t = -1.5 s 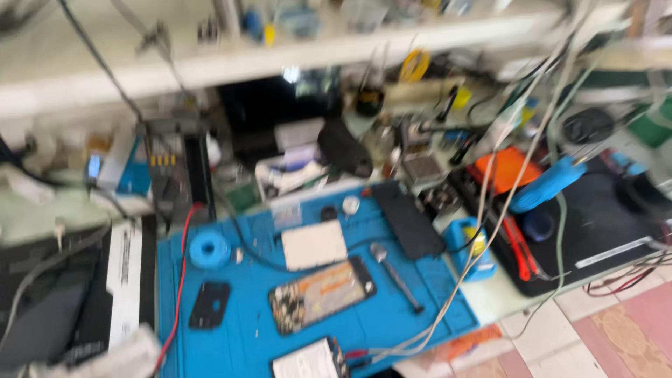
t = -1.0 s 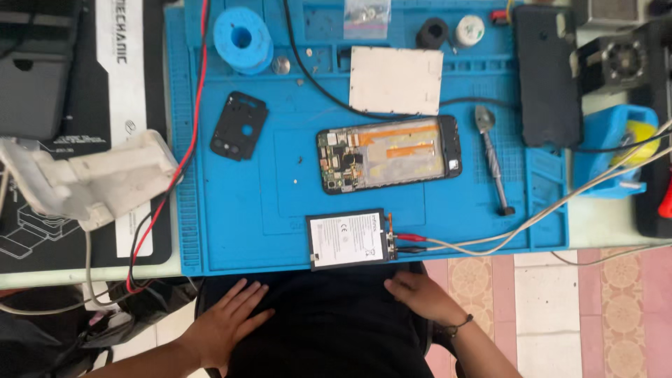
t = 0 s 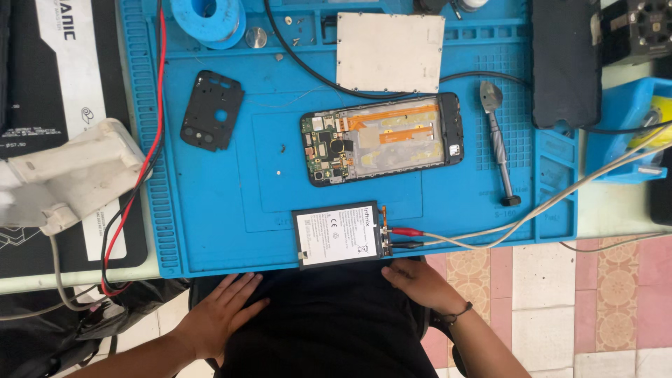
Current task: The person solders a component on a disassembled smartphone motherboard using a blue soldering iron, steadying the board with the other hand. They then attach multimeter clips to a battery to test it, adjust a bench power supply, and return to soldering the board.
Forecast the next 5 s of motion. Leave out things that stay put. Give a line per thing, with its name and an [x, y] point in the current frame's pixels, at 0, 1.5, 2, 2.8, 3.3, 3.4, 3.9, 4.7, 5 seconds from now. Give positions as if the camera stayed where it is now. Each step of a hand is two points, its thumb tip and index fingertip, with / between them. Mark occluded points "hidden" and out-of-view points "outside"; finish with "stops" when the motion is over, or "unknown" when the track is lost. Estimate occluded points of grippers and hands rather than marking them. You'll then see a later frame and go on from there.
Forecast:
left hand: [231, 367]/[267, 298] [249, 355]/[290, 290] [252, 351]/[293, 288] [258, 336]/[283, 298] [272, 237]/[250, 225] [272, 231]/[249, 222] [303, 222]/[280, 215] [329, 326]/[334, 311] [195, 300]/[195, 295]
right hand: [384, 270]/[395, 284] [438, 141]/[434, 120] [336, 149]/[321, 140] [423, 118]/[423, 106] [428, 114]/[418, 83] [404, 123]/[390, 90] [343, 143]/[312, 107] [432, 268]/[415, 235] [375, 290]/[364, 281]

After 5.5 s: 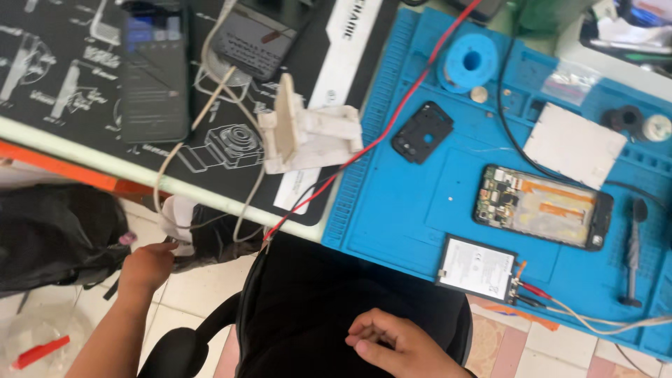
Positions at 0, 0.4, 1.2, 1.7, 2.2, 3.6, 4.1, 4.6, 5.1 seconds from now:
blue soldering iron: hidden hidden hidden hidden hidden outside outside outside [650, 332]
opened smartphone with exposed motherboard: [542, 207] [542, 207] [542, 207] [542, 207] [542, 207] [542, 207] [542, 207] [530, 204] [527, 202]
left hand: [173, 251]/[176, 243] [171, 253]/[157, 259] [374, 232]/[362, 216] [365, 232]/[353, 224] [365, 239]/[352, 227] [351, 229]/[340, 215] [449, 229]/[508, 145] [450, 222]/[514, 153] [449, 223]/[516, 156]
right hand: [359, 347]/[353, 336] outside [539, 157]/[595, 155] [588, 186]/[597, 197] [524, 244]/[539, 238] outside outside [631, 376]/outside [612, 340]/[669, 314]

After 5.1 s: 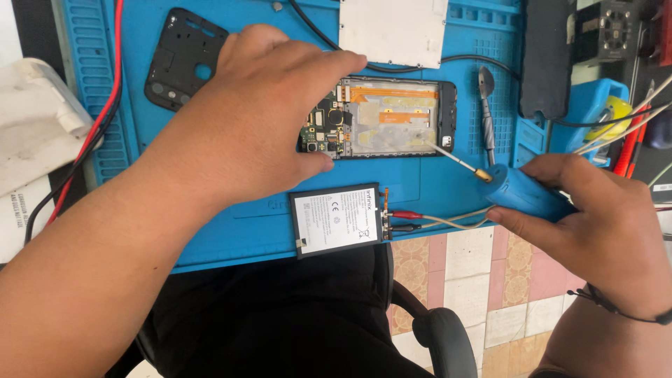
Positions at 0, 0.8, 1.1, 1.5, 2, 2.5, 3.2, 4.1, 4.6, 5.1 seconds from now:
blue soldering iron: [522, 193] [503, 192] [503, 189] [502, 188] [501, 188] [498, 187] [492, 188] [491, 188] [488, 187] [486, 190]
right hand: [496, 211]/[533, 171] [479, 209]/[510, 171] [478, 208]/[511, 171] [478, 207]/[509, 168] [477, 205]/[508, 168] [477, 207]/[507, 168] [471, 207]/[501, 172] [469, 208]/[498, 171] [468, 211]/[495, 171] [467, 212]/[492, 173]

